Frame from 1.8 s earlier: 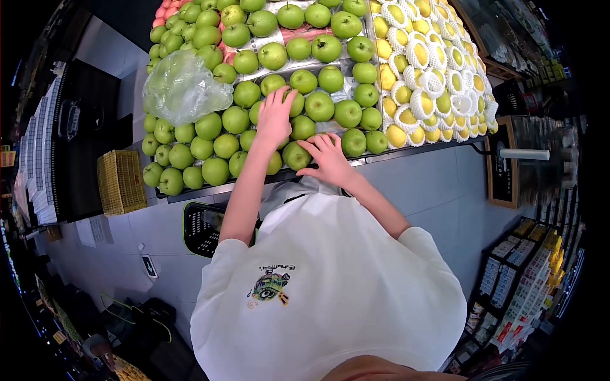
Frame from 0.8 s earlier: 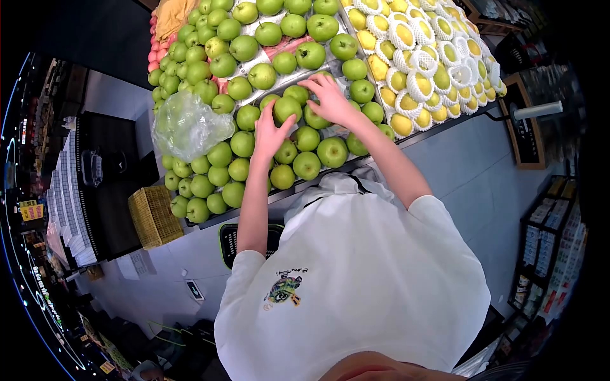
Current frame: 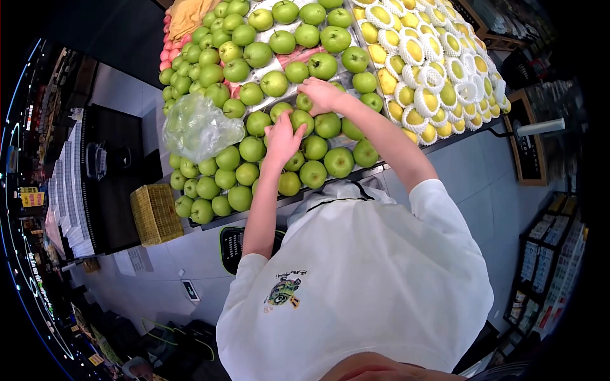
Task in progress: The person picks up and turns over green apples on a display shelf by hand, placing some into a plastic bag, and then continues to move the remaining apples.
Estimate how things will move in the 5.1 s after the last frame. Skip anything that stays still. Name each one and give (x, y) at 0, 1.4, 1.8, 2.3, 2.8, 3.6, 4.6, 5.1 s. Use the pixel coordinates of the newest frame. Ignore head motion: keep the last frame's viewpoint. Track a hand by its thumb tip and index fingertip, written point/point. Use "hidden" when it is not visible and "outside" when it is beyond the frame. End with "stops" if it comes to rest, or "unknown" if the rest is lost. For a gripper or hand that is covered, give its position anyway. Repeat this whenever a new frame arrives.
left hand: (305, 126)/(287, 111) (295, 142)/(307, 117) (297, 141)/(306, 117) (289, 169)/(285, 159) (298, 166)/(295, 163) (329, 151)/(301, 143) (324, 152)/(301, 140) (308, 135)/(298, 133)
right hand: (313, 113)/(300, 93) (334, 138)/(314, 117) (330, 140)/(315, 115) (330, 142)/(315, 116) (321, 156)/(306, 142) (333, 138)/(315, 120) (332, 140)/(329, 118) (320, 163)/(310, 129)

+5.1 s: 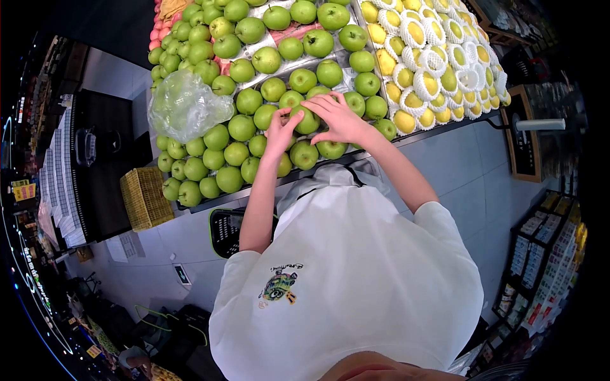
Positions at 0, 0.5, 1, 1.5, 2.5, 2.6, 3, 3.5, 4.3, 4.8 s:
green apple: (283, 138) (283, 138) (283, 138) (283, 138) (284, 138) (283, 138) (280, 138) (273, 129) (282, 138) (280, 139)
left hand: (301, 113)/(291, 111) (285, 107)/(284, 110) (261, 123)/(264, 121) (284, 167)/(280, 162) (285, 154)/(286, 129) (286, 155)/(285, 128) (282, 154)/(279, 127) (264, 133)/(267, 119) (270, 130)/(269, 106) (264, 133)/(268, 108)
right hand: (313, 143)/(304, 106) (316, 140)/(299, 118) (316, 133)/(301, 118) (315, 137)/(301, 119) (314, 137)/(300, 117) (313, 138)/(300, 117) (312, 139)/(299, 119) (283, 149)/(269, 111) (289, 154)/(277, 129) (285, 152)/(280, 127)

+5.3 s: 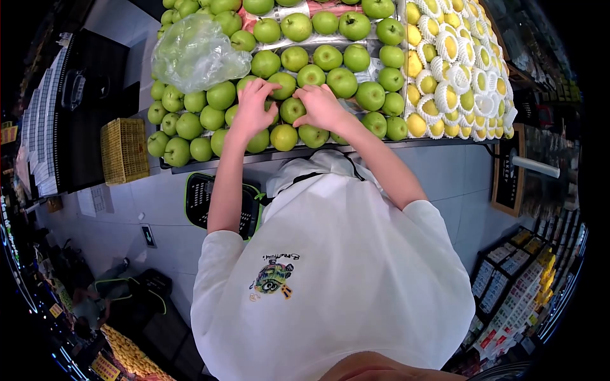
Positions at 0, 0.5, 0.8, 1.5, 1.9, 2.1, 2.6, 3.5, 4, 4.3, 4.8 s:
left hand: (273, 106)/(277, 87) (293, 130)/(288, 104) (294, 127)/(287, 103) (303, 116)/(290, 104) (288, 134)/(277, 127) (288, 139)/(278, 133) (265, 142)/(251, 134) (257, 155)/(258, 128) (255, 154)/(251, 126) (261, 152)/(251, 124) (226, 127)/(223, 117)
right hand: (297, 126)/(296, 101) (336, 97)/(335, 73) (357, 101)/(356, 88) (332, 96)/(342, 69) (339, 98)/(341, 68) (339, 98)/(339, 70) (342, 92)/(347, 66) (275, 141)/(269, 123) (265, 161)/(259, 125) (255, 158)/(263, 126) (249, 158)/(251, 127)

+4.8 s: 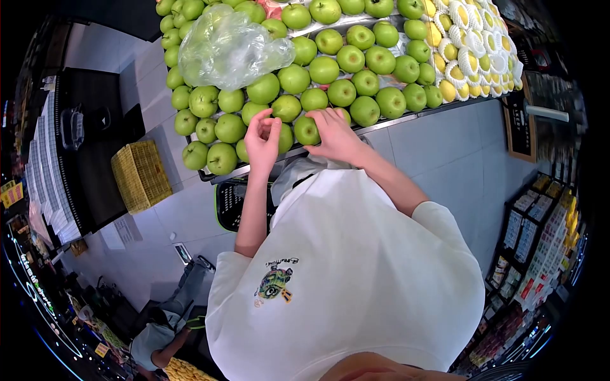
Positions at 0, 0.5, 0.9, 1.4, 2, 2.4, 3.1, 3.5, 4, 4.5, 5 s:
green apple: (302, 50) (302, 50) (302, 50) (302, 50) (302, 50) (302, 50) (302, 50) (302, 50) (302, 50) (304, 49) (325, 43)
left hand: (278, 120)/(271, 111) (273, 134)/(270, 128) (277, 135)/(276, 129) (279, 138)/(267, 130) (308, 101)/(301, 85) (320, 85)/(328, 56) (331, 85)/(335, 51) (324, 87)/(333, 56) (304, 59)/(299, 36) (303, 64)/(304, 35) (334, 60)/(313, 30)
right hand: (309, 149)/(306, 116) (307, 146)/(305, 117) (307, 147)/(307, 115) (338, 103)/(339, 90) (351, 80)/(360, 69) (360, 82)/(366, 72) (360, 73)/(366, 60) (358, 77)/(362, 64) (354, 77)/(359, 61) (356, 78)/(361, 62) (346, 40)/(326, 40)

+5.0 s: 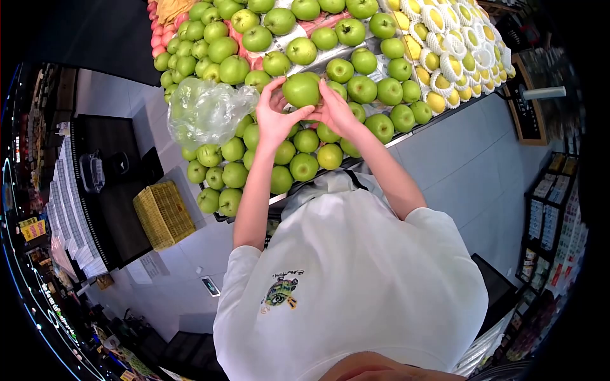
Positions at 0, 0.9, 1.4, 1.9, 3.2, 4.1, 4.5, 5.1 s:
green apple: (301, 90) (284, 94) (290, 94) stops
left hand: (310, 107)/(287, 80) (281, 100)/(278, 82) (286, 106)/(288, 78) (287, 106)/(292, 79) (285, 106)/(295, 81) (288, 140)/(283, 110) (289, 133)/(277, 107) (272, 147)/(265, 122)
right hand: (320, 82)/(303, 85) (290, 106)/(279, 77) (310, 95)/(300, 75) (310, 94)/(305, 72) (315, 88)/(312, 65) (293, 98)/(280, 87) (302, 131)/(285, 107) (289, 135)/(282, 108)

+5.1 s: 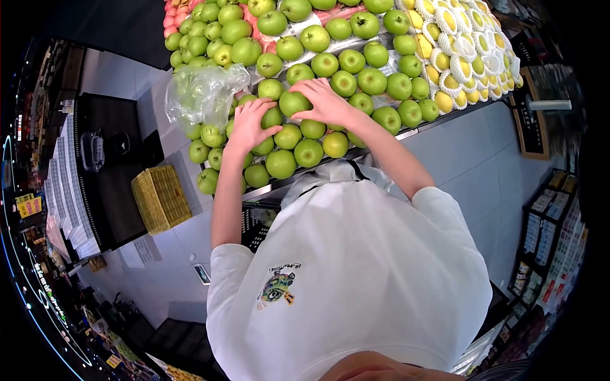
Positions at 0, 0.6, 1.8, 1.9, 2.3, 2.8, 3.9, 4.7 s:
left hand: (279, 130)/(273, 105) (275, 127)/(266, 109) (254, 127)/(245, 119) (261, 126)/(254, 121) (235, 134)/(236, 133) (234, 156)/(231, 154) (272, 149)/(249, 135) (254, 149)/(240, 142)
right hand: (296, 118)/(292, 91) (287, 114)/(285, 98) (279, 127)/(267, 101) (282, 145)/(260, 115) (274, 135)/(259, 105) (269, 133)/(258, 110) (275, 131)/(250, 114) (279, 108)/(262, 89)

